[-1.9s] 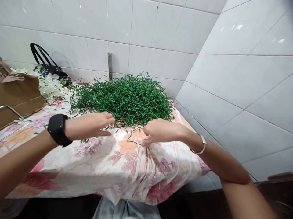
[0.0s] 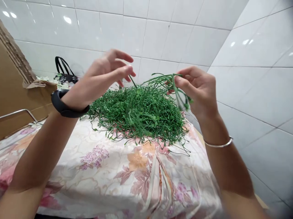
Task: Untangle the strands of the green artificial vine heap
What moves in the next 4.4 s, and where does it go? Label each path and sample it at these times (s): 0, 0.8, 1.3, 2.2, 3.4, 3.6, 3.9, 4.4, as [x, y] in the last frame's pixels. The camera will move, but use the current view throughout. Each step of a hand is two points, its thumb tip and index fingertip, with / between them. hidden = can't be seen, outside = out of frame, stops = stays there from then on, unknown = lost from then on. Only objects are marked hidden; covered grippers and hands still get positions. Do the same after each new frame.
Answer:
green artificial vine sprig: [156, 84] [118, 94] [104, 93] [127, 85] [132, 88] hidden [135, 101] [144, 99]
left hand: [132, 71]/[137, 63] [126, 90]/[122, 93] [115, 88]/[110, 89] [124, 78]/[124, 77] [135, 95]/[139, 76] unknown
right hand: [176, 77]/[174, 78] [161, 101]/[164, 93] [179, 85]/[174, 84] [153, 117]/[144, 105] [147, 108]/[142, 80] [148, 103]/[144, 94] [153, 97]/[151, 99] [156, 96]/[154, 100]

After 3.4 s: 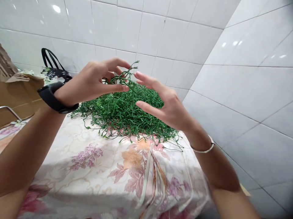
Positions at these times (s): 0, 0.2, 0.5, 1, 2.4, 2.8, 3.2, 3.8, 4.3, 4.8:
green artificial vine sprig: [121, 77] [125, 85] [122, 90] [127, 84] [137, 135] [134, 148] [135, 148] [129, 147] stops
right hand: [141, 103]/[136, 74] [142, 98]/[138, 89] [147, 93]/[145, 94] [150, 91]/[148, 96] [139, 137]/[139, 136] [141, 147]/[140, 149] [142, 151]/[143, 153] [146, 136]/[142, 131] [138, 152]/[136, 140] [138, 152]/[138, 145]

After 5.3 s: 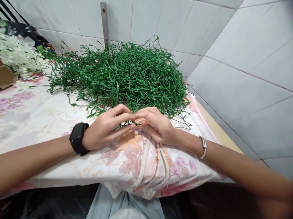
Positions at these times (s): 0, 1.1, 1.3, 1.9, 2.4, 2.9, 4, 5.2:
green artificial vine sprig: [128, 123] [130, 125] [133, 123] [123, 123] [124, 125] [125, 126] stops
left hand: [132, 126]/[138, 121] [133, 128]/[132, 126] [131, 127]/[127, 129] [124, 124]/[124, 128] [131, 128]/[134, 113] [133, 132]/[138, 109] stops
right hand: [142, 126]/[143, 128] [141, 120]/[138, 120] [145, 117]/[141, 120] [154, 103]/[149, 104] [151, 110]/[145, 107] [138, 128]/[133, 123] [141, 123]/[136, 117] [144, 122]/[138, 119]

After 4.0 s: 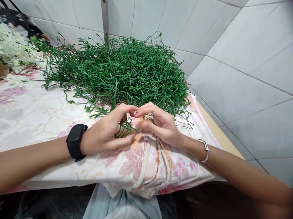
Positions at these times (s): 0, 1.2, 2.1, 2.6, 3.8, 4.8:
green artificial vine sprig: [125, 128] [126, 129] [125, 132] [125, 133] [130, 119] [127, 122]
left hand: [133, 133]/[140, 110] [133, 134]/[141, 110] [133, 141]/[151, 130] [133, 138]/[148, 116] [130, 124]/[135, 114] [134, 130]/[135, 113]
right hand: [143, 124]/[138, 117] [146, 123]/[140, 119] [148, 126]/[147, 112] [142, 127]/[141, 117] [145, 118]/[142, 115] [141, 124]/[143, 125]

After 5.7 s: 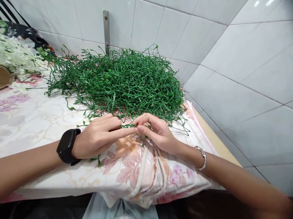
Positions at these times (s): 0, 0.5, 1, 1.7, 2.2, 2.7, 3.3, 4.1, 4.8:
green artificial vine sprig: [124, 128] [127, 128] [127, 129] [123, 131] [123, 132] [125, 137] [123, 140] [119, 144] [118, 131]
left hand: [120, 132]/[137, 127] [127, 135]/[125, 132] [124, 134]/[130, 129] [126, 134]/[127, 130] [127, 135]/[133, 127] [128, 139]/[133, 133] [129, 144]/[129, 141] [127, 146]/[122, 146] [126, 134]/[131, 118]
right hand: [141, 128]/[140, 129] [140, 133]/[139, 130] [138, 135]/[139, 135] [137, 135]/[137, 133] [138, 133]/[131, 125] [133, 137]/[134, 134] [134, 140]/[139, 143] [141, 132]/[148, 140] [140, 127]/[138, 117]

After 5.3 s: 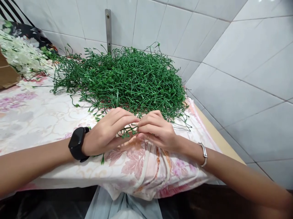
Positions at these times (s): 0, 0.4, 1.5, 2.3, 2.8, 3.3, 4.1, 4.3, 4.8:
green artificial vine sprig: [127, 130] [128, 127] [127, 129] [126, 124] [128, 126] [133, 121] [132, 123] [131, 125] [131, 128]
left hand: [134, 136]/[139, 122] [129, 128]/[136, 120] [131, 132]/[137, 122] [131, 129]/[138, 119] [133, 132]/[137, 121] [132, 124]/[137, 118] [132, 128]/[134, 128] [128, 127]/[131, 131] [129, 130]/[131, 136]
right hand: [139, 135]/[139, 132] [144, 130]/[142, 127] [143, 134]/[141, 125] [141, 134]/[139, 123] [140, 131]/[139, 122] [141, 126]/[139, 123] [142, 128]/[136, 127] [139, 133]/[137, 129] [149, 131]/[156, 140]

